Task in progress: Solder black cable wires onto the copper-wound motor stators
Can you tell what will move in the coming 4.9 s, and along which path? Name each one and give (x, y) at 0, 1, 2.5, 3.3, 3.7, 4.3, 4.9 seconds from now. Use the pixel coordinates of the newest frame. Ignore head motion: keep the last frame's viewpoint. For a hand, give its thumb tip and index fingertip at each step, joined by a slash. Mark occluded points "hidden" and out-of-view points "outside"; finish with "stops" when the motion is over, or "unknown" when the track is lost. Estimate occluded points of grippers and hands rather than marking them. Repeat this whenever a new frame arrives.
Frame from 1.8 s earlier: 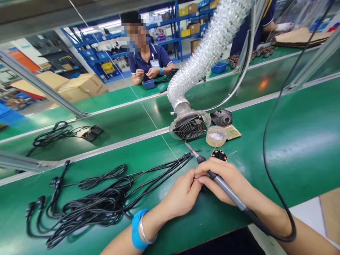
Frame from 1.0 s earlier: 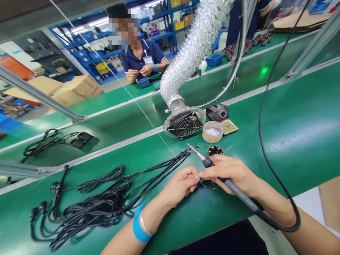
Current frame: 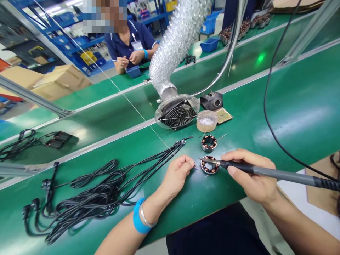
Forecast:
grey soldering iron: (260, 171) (254, 181) (224, 178) (265, 179) (264, 180) (266, 194) (252, 185)
right hand: (229, 164)/(224, 160) (225, 172)/(219, 167) (204, 165)/(195, 163) (238, 172)/(230, 167) (234, 172)/(227, 167) (239, 183)/(228, 175) (225, 168)/(219, 156)

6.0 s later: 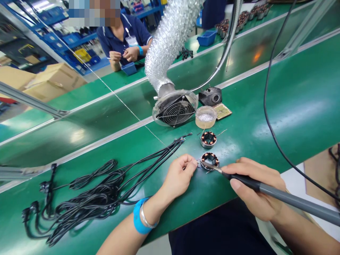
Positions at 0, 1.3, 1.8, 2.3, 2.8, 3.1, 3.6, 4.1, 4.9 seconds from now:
grey soldering iron: (261, 187) (223, 178) (225, 186) (228, 181) (230, 178) (227, 179) (270, 188) (270, 185) (277, 204)
black power cable: (133, 201) (131, 203) (132, 203) (139, 200) (144, 196) (149, 197) (154, 195) stops
left hand: (197, 161)/(194, 168) (198, 165)/(196, 171) (203, 164)/(198, 174) (204, 163)/(195, 174) (203, 163)/(197, 171) (200, 161)/(196, 171) (201, 163)/(198, 172) stops
right hand: (234, 176)/(225, 172) (207, 163)/(201, 163) (208, 170)/(203, 167) (209, 171)/(205, 166) (210, 168)/(207, 162) (209, 164)/(205, 162) (238, 179)/(229, 165) (239, 178)/(232, 172) (246, 188)/(235, 181)

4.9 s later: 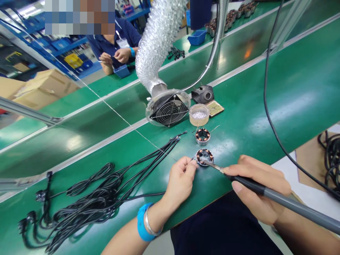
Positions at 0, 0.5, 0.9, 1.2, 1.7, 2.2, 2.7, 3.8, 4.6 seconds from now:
grey soldering iron: (265, 191) (261, 183) (260, 182) (258, 187) (264, 189) (265, 183) (250, 137) (221, 168) (222, 167)
black power cable: (151, 194) (151, 194) (151, 195) (151, 195) (151, 195) (151, 194) (150, 194) (130, 203) (130, 203)
left hand: (197, 159)/(196, 169) (197, 158)/(196, 168) (195, 155)/(197, 168) (196, 156)/(197, 168) (197, 156)/(197, 168) (196, 157)/(196, 168) (196, 156)/(196, 167) (191, 160)/(188, 165) (196, 162)/(191, 169)
right hand: (237, 179)/(226, 174) (235, 174)/(225, 168) (233, 173)/(223, 167) (233, 178)/(221, 172) (236, 178)/(225, 172) (236, 173)/(227, 166) (223, 129)/(221, 119) (202, 163)/(199, 157) (203, 162)/(201, 158)

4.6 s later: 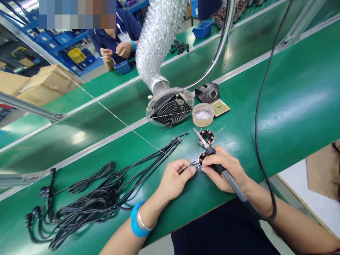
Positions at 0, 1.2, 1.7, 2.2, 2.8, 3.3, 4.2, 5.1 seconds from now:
grey soldering iron: (226, 174) (221, 171) (214, 175) (220, 181) (212, 159) (211, 162) stops
copper-wound motor stator: (206, 161) (205, 164) (204, 170) (207, 181) (208, 191) stops
copper-wound motor stator: (206, 138) (206, 138) (206, 138) (206, 138) (197, 160) stops
black power cable: (129, 208) (127, 210) (141, 208) (173, 207) stops
thin solder wire: (117, 118) (117, 118) (117, 118) (117, 118) (117, 118) (125, 114) (134, 116) (140, 106)
left hand: (199, 167)/(193, 173) (196, 168)/(196, 171) (196, 178)/(195, 176) (184, 155)/(184, 155) (179, 148)/(183, 153) (187, 165)/(182, 167) (175, 162)/(176, 167) (186, 157)/(178, 164)
right hand: (205, 167)/(204, 163) (200, 166)/(193, 159) (200, 165)/(193, 161) (202, 176)/(202, 166) (202, 165)/(194, 149) (197, 167)/(194, 149) (201, 167)/(197, 151) (202, 168)/(195, 153)

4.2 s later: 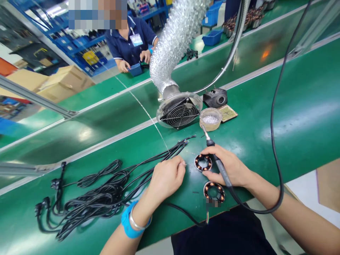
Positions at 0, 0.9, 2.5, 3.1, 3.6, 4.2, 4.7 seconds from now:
grey soldering iron: (220, 166) (219, 166) hidden (224, 160) (222, 165) (219, 178) (216, 184)
copper-wound motor stator: (203, 162) (204, 163) hidden (205, 163) (205, 164) (203, 168) (201, 172)
black power cable: hidden (144, 176) (139, 184) (135, 187) (136, 185) (138, 183) (135, 181)
thin solder wire: (149, 117) (155, 108) (147, 112) (144, 105) (154, 102) (143, 109) (141, 109)
left hand: (181, 164)/(181, 169) (192, 160)/(184, 166) (181, 163)/(177, 163) (181, 167)/(178, 170) (179, 163)/(179, 166) (188, 155)/(188, 162) (188, 157)/(186, 164)

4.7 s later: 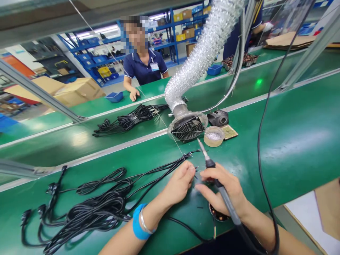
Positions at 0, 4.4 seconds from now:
grey soldering iron: (223, 193) (223, 173)
black power cable: (154, 183) (167, 194)
tied bundle of black cables: (133, 118) (60, 183)
thin solder wire: (162, 122) (151, 116)
left hand: (197, 167)/(192, 175) (125, 160)/(127, 158)
right hand: (199, 182)/(201, 175) (211, 173)/(208, 168)

